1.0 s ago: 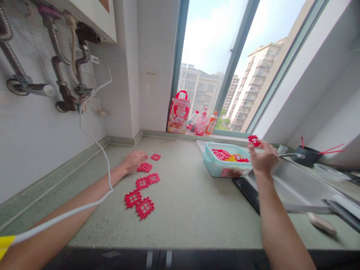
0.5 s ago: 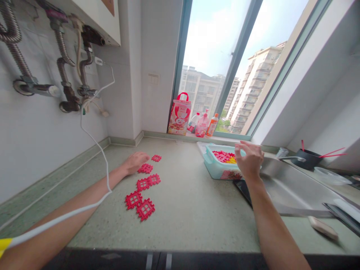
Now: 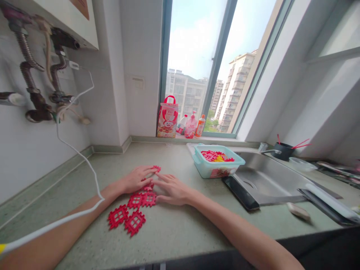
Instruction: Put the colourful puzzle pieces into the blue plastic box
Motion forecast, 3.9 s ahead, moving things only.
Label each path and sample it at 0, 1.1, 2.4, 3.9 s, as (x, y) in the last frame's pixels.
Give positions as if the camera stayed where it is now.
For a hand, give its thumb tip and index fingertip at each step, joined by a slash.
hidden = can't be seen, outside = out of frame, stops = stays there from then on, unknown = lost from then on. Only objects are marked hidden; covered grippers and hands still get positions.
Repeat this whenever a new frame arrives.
red puzzle piece: (156, 170) (154, 183) (152, 178) hidden
red puzzle piece: (148, 185) (162, 183) hidden hidden
left hand: (152, 180)/(158, 171) (154, 189)/(154, 186) (150, 184)/(152, 180) (144, 178)/(137, 185)
right hand: (157, 199)/(152, 180) (169, 184)/(163, 180) (232, 150)/(234, 151) (158, 204)/(159, 195)

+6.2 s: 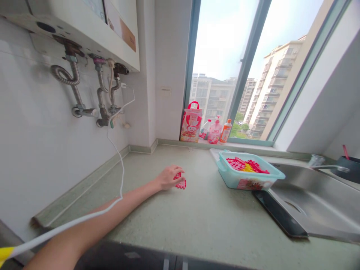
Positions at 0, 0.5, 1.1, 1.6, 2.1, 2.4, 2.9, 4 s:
red puzzle piece: (181, 184) (181, 184) (183, 184) (184, 177) (188, 177) (182, 181) (187, 177) hidden
red puzzle piece: (178, 176) (176, 176) (179, 175) (183, 178) (188, 177) (182, 181) (187, 177) hidden
red puzzle piece: (171, 186) (172, 182) (174, 185) (176, 188) (178, 184) (180, 183) (187, 177) hidden
left hand: (185, 179)/(184, 175) (178, 174)/(179, 174) (178, 180)/(180, 177) (180, 184)/(178, 179) (177, 190)/(177, 183) (178, 192)/(182, 167) (179, 186)/(182, 166) (179, 181)/(182, 170)

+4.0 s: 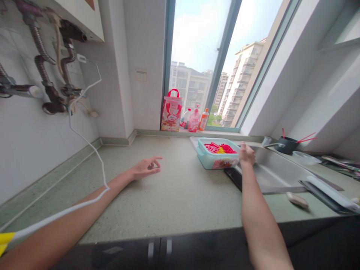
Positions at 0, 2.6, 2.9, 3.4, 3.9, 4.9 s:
light blue plastic box: hidden (164, 159) (164, 162) (163, 168) (163, 167) (162, 163)
clear lid with blue handle: (194, 142) (208, 130) (176, 142) (165, 153) (165, 153) (163, 150)
left hand: (160, 170)/(163, 159) (140, 146)/(146, 143) (141, 146)/(148, 144) (140, 139)/(148, 141) (145, 148)/(148, 140) (144, 149)/(144, 134)

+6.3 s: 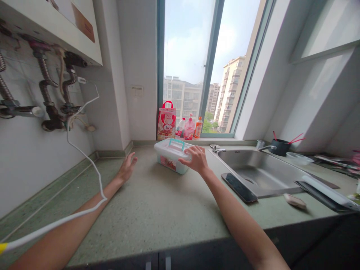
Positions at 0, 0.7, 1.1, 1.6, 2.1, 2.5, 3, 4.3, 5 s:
light blue plastic box: (174, 158) (207, 152) (206, 152) (206, 152) (206, 152) (205, 153) (204, 152) (158, 174) (158, 173)
clear lid with blue handle: (174, 148) (207, 144) (206, 144) (206, 144) (206, 144) (206, 144) (204, 143) (158, 161) (157, 160)
left hand: (137, 157)/(136, 153) (146, 170)/(144, 164) (147, 173)/(144, 166) (146, 173)/(144, 166) (146, 173)/(144, 167) (146, 173)/(144, 166) (146, 173)/(144, 166) (136, 158)/(140, 151) (136, 158)/(140, 151)
right hand: (179, 160)/(184, 154) (191, 155)/(191, 147) (175, 172)/(175, 164) (175, 171)/(176, 165) (194, 151)/(195, 141) (203, 151)/(209, 148) (203, 151)/(207, 148) (177, 170)/(175, 159) (179, 168)/(179, 159)

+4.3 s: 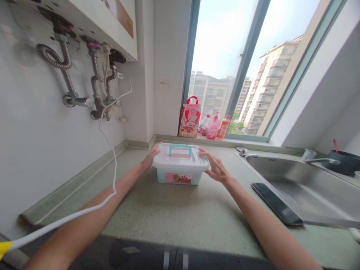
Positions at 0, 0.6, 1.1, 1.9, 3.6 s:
clear lid with blue handle: (181, 156) (180, 155) (181, 157) (182, 160) (222, 145)
right hand: (201, 169)/(199, 157) (202, 167)/(203, 157) (211, 158)/(206, 157) (197, 167)/(189, 161) (219, 151)/(223, 146)

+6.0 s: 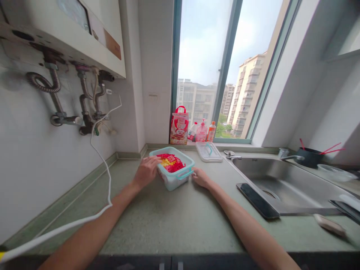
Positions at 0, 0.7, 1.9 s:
left hand: (156, 166)/(163, 163) (181, 175)/(179, 174) (148, 162)/(153, 154)

